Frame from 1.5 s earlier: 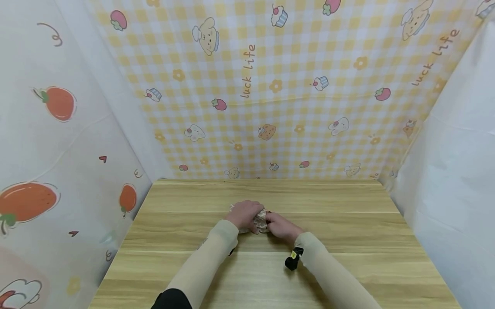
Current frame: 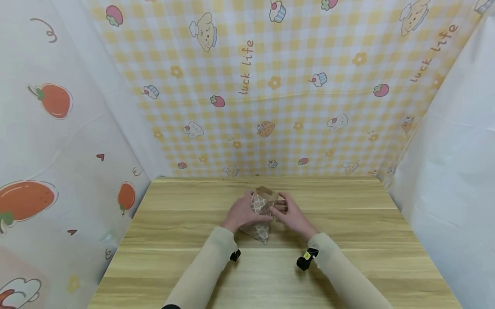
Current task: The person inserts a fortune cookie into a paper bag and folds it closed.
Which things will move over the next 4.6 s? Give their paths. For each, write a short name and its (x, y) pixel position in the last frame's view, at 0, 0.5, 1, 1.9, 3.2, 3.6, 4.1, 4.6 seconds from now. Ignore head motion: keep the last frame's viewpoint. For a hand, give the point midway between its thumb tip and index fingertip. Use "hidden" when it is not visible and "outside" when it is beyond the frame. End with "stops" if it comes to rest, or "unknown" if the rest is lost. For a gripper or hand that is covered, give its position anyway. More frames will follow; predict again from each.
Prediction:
patterned brown paper bag: (260, 220) (263, 220) (265, 220) (267, 221) (272, 227) stops
right hand: (272, 201) (271, 205) (272, 203) (276, 204) (281, 203) (283, 204) (278, 204) (276, 202)

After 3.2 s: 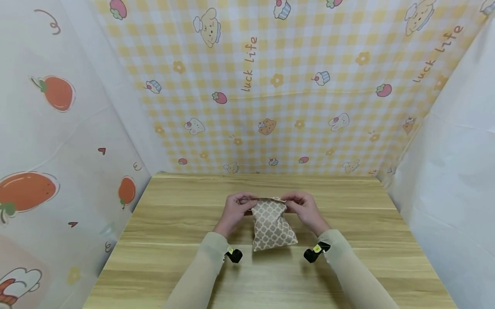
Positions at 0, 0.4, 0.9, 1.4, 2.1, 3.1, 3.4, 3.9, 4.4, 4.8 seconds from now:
patterned brown paper bag: (271, 225) (271, 225) (272, 224) (272, 224) (271, 228) (266, 226) (265, 225) (263, 221) (263, 219) (260, 218)
right hand: (281, 201) (283, 202) (278, 202) (276, 200) (263, 205) (267, 204) (271, 204) (270, 202) stops

